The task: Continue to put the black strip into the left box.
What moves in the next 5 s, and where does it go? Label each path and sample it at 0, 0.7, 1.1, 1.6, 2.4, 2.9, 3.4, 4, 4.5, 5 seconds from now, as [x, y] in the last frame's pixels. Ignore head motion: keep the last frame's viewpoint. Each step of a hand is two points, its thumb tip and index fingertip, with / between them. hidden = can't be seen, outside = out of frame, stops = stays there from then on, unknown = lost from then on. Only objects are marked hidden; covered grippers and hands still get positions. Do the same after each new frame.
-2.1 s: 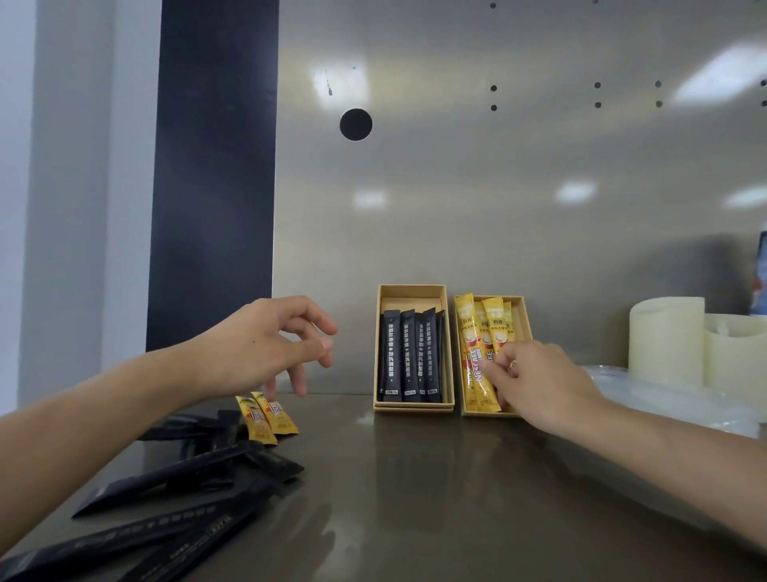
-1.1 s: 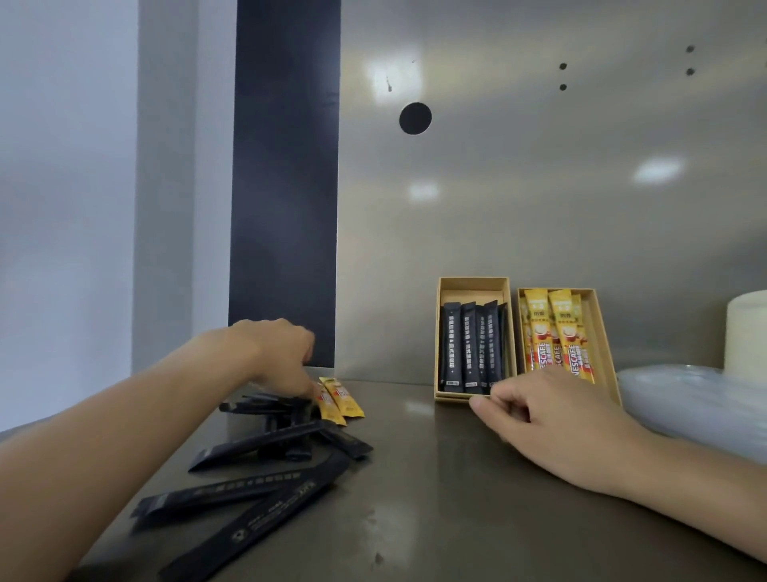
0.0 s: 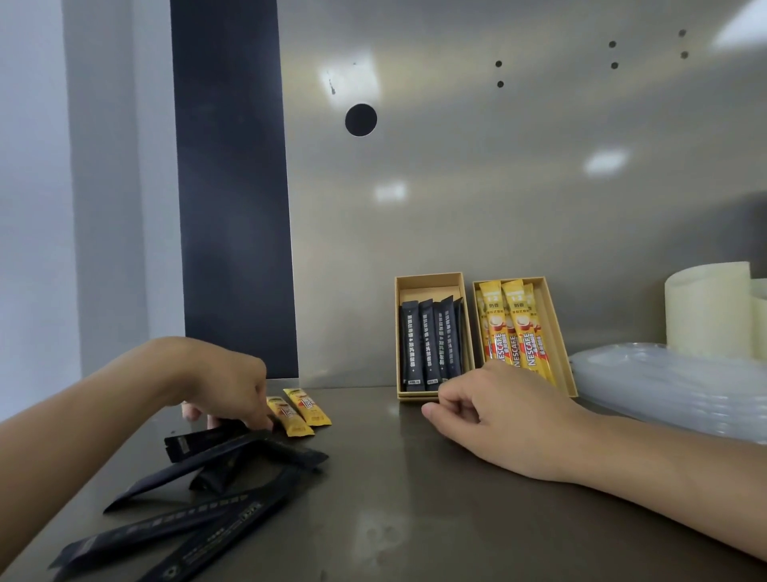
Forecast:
black coffee stick: hidden [349, 329] [417, 361] [416, 372] [438, 363] [446, 362] [423, 343] [416, 338] stops
black coffee stick: hidden [345, 345] [400, 382] [398, 388] [376, 384] [373, 386] [364, 384] [368, 386] [421, 379] [431, 381]
left hand: [268, 425]/[249, 442] [345, 284]/[347, 292] [391, 321]/[395, 334] [395, 330]/[395, 345] [371, 321]/[382, 337] [365, 329]/[365, 351] [357, 323]/[358, 343] [365, 332]/[368, 347] [416, 357]/[410, 350] [397, 345]/[405, 353]
right hand: [421, 405]/[475, 431] [428, 390]/[425, 390] [416, 387]/[416, 382] [415, 395]/[424, 397] [437, 368]/[440, 378] [446, 369]/[454, 378] [418, 339]/[431, 335] [447, 399]/[475, 419] [449, 358]/[432, 419] [435, 395]/[440, 411]

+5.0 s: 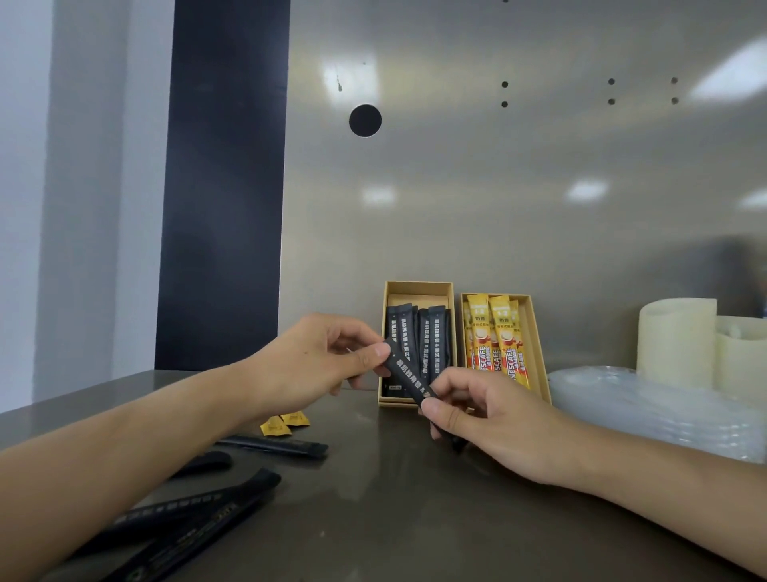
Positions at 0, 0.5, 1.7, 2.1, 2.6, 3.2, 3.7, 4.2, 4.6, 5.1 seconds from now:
black coffee stick: [417, 389] [406, 390] [452, 367] [434, 345] [427, 351] [442, 343] stops
black coffee stick: hidden hidden [322, 323] [312, 308] [323, 325] [396, 374] [425, 377] [433, 378] [431, 380] [416, 359]
left hand: [387, 349]/[393, 359] [375, 337]/[376, 352] [335, 337]/[347, 333] [321, 337]/[334, 328] [328, 345]/[339, 346] [392, 383]/[378, 362] [416, 385]/[416, 386] [412, 372]/[408, 388] [409, 379]/[409, 395] [405, 375]/[398, 390]
right hand: [420, 403]/[424, 419] [420, 404]/[412, 421] [456, 372]/[460, 377] [444, 350]/[451, 354] [415, 359]/[425, 353] [438, 372]/[440, 391] [449, 369]/[449, 381] [450, 378]/[445, 375] [448, 374]/[448, 367] [433, 382]/[436, 352]

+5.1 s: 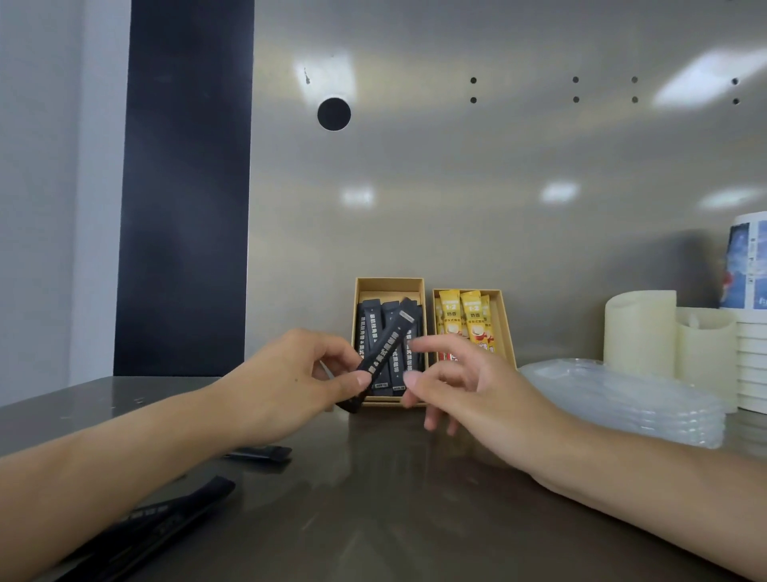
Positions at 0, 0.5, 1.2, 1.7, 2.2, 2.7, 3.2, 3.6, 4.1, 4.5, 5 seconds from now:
black coffee stick: [380, 354] [411, 369] [439, 347] [486, 349] [401, 331] [401, 348] [392, 330] stops
black coffee stick: [260, 454] [260, 454] [260, 454] [260, 454] [260, 454] [260, 454] [260, 454] [260, 454] [267, 431] [335, 383] [364, 372]
left hand: [372, 372]/[365, 388] [401, 394]/[388, 405] [397, 390]/[384, 401] [391, 391]/[376, 405] [368, 392]/[356, 403] [358, 387]/[347, 402] [249, 383]/[281, 387] [195, 478]/[241, 455] [288, 453]/[290, 427] [327, 391]/[315, 389] [357, 383]/[337, 387]
right hand: [399, 378]/[404, 348] [395, 383]/[390, 376] [437, 350]/[442, 332] [486, 345]/[496, 338] [408, 334]/[421, 319] [410, 348]/[425, 342] [389, 377]/[390, 371] [363, 425]/[361, 421] [330, 417]/[331, 409] [371, 372]/[370, 391] [375, 360]/[368, 356]

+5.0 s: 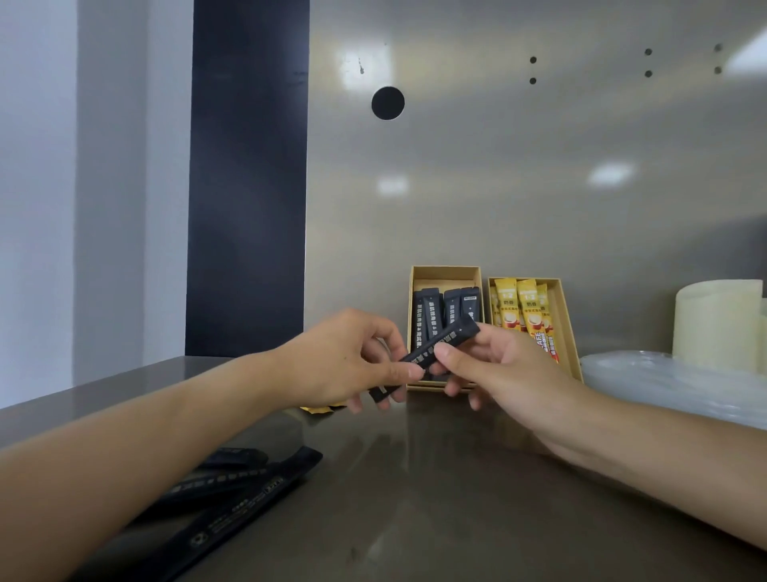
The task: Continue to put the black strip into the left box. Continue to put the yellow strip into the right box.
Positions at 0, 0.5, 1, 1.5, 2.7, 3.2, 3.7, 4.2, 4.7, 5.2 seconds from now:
yellow coffee stick: [321, 392] [321, 392] [321, 392] [321, 392] [451, 357] [456, 337] [503, 342] [581, 329] [565, 336] [579, 323]
black coffee stick: [424, 358] [438, 331] [419, 332] [430, 319] stops
left hand: [422, 367]/[401, 370] [338, 338]/[323, 352] [328, 343]/[315, 354] [292, 376]/[341, 375] [447, 318]/[442, 346] [436, 308]/[428, 319] [476, 378]/[459, 385] [473, 394]/[462, 396] [466, 388]/[456, 392] [279, 349]/[327, 362]
right hand: [438, 346]/[431, 342] [437, 314]/[446, 285] [410, 322]/[418, 277] [460, 369]/[460, 371] [479, 369]/[460, 385] [467, 400]/[469, 393] [496, 348]/[476, 350] [564, 324]/[567, 305] [545, 335]/[564, 331] [477, 393]/[471, 376]

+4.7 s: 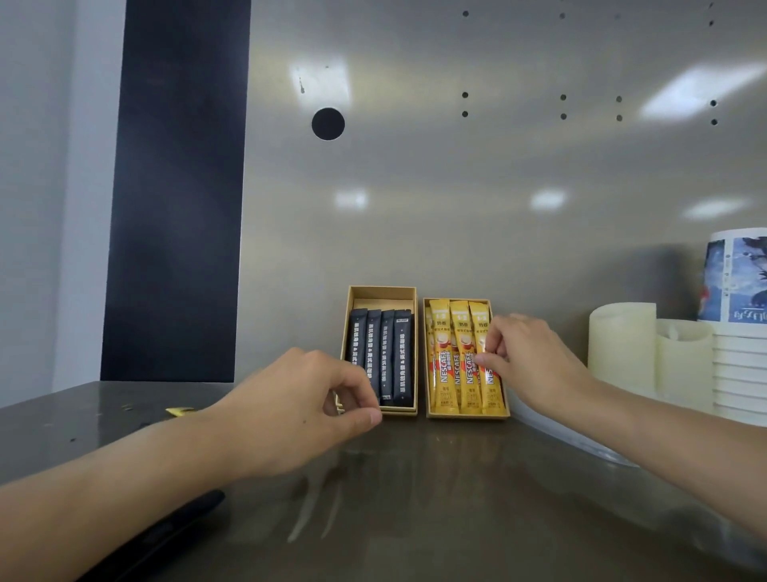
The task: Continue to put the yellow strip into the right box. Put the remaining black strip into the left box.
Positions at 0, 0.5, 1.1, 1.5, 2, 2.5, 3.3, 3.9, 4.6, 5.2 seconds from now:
yellow coffee stick: [181, 412] [181, 412] [271, 384] [372, 423] [369, 396] [472, 322] [458, 355] [457, 355] [448, 336] [448, 336]
black coffee stick: [117, 460] [117, 460] [117, 460] [117, 460] [117, 460] [117, 460] [117, 460] [117, 460] [117, 460] [157, 418]
left hand: [387, 414]/[378, 418] [195, 376]/[250, 389] [269, 386]/[267, 388] [360, 414]/[376, 391] [339, 356]/[351, 348] [353, 361]/[359, 334] [347, 372]/[350, 370] [347, 378]/[353, 379] [175, 429]/[129, 419] [171, 425]/[151, 453]
right hand: [473, 355]/[490, 352] [401, 418]/[393, 401] [384, 401]/[391, 433] [379, 420]/[374, 436] [380, 407]/[381, 420] [480, 329]/[486, 344] [457, 353]/[470, 359] [452, 350]/[461, 354] [391, 413]/[418, 434] [391, 421]/[417, 443]

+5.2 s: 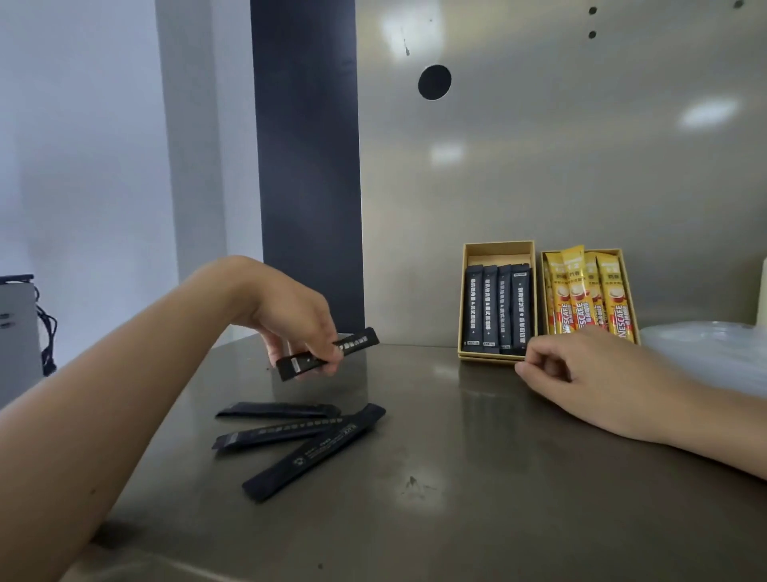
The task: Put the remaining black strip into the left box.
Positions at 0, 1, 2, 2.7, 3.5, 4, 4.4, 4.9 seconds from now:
black coffee stick: [327, 354] [341, 381] [440, 330] [440, 319] [418, 292] [419, 288] [466, 310] [440, 284]
black coffee stick: [278, 432] [334, 403] [443, 340] [448, 324] [426, 296] [445, 310] [462, 322] [485, 338]
black coffee stick: [314, 452] [347, 409] [504, 335] [505, 336] [505, 303] [488, 306] [485, 286] [485, 286]
left hand: [336, 360]/[327, 378] [350, 411]/[337, 405] [481, 330]/[473, 359] [465, 345]/[463, 341] [432, 298]/[422, 320] [434, 274]/[427, 314] [473, 316]/[476, 326] [450, 287]/[452, 323]
right hand: [514, 365]/[541, 386] [513, 369]/[542, 390] [546, 318]/[536, 325] [543, 331]/[540, 307] [510, 280]/[521, 251] [482, 286]/[487, 259] [487, 323]/[492, 342] [516, 311]/[512, 316]

